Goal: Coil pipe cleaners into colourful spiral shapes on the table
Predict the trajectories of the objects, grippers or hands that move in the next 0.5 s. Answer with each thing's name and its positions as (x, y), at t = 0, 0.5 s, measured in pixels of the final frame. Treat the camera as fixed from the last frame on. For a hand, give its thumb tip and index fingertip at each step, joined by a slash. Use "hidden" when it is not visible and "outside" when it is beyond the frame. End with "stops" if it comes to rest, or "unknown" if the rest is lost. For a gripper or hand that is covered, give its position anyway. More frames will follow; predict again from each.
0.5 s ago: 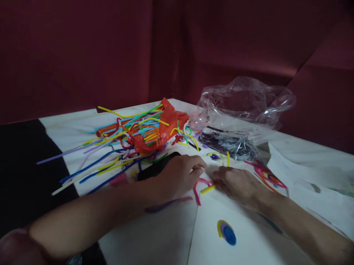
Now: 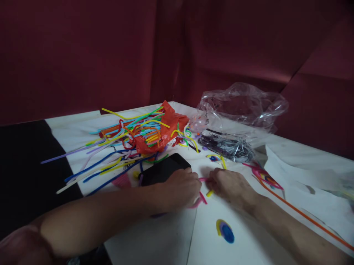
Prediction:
light pink pipe cleaner: (195, 204) (183, 203)
hot pink pipe cleaner: (201, 188) (212, 201)
left hand: (197, 193)/(194, 193) (216, 180)/(211, 180)
right hand: (208, 181)/(215, 183) (231, 186)/(232, 193)

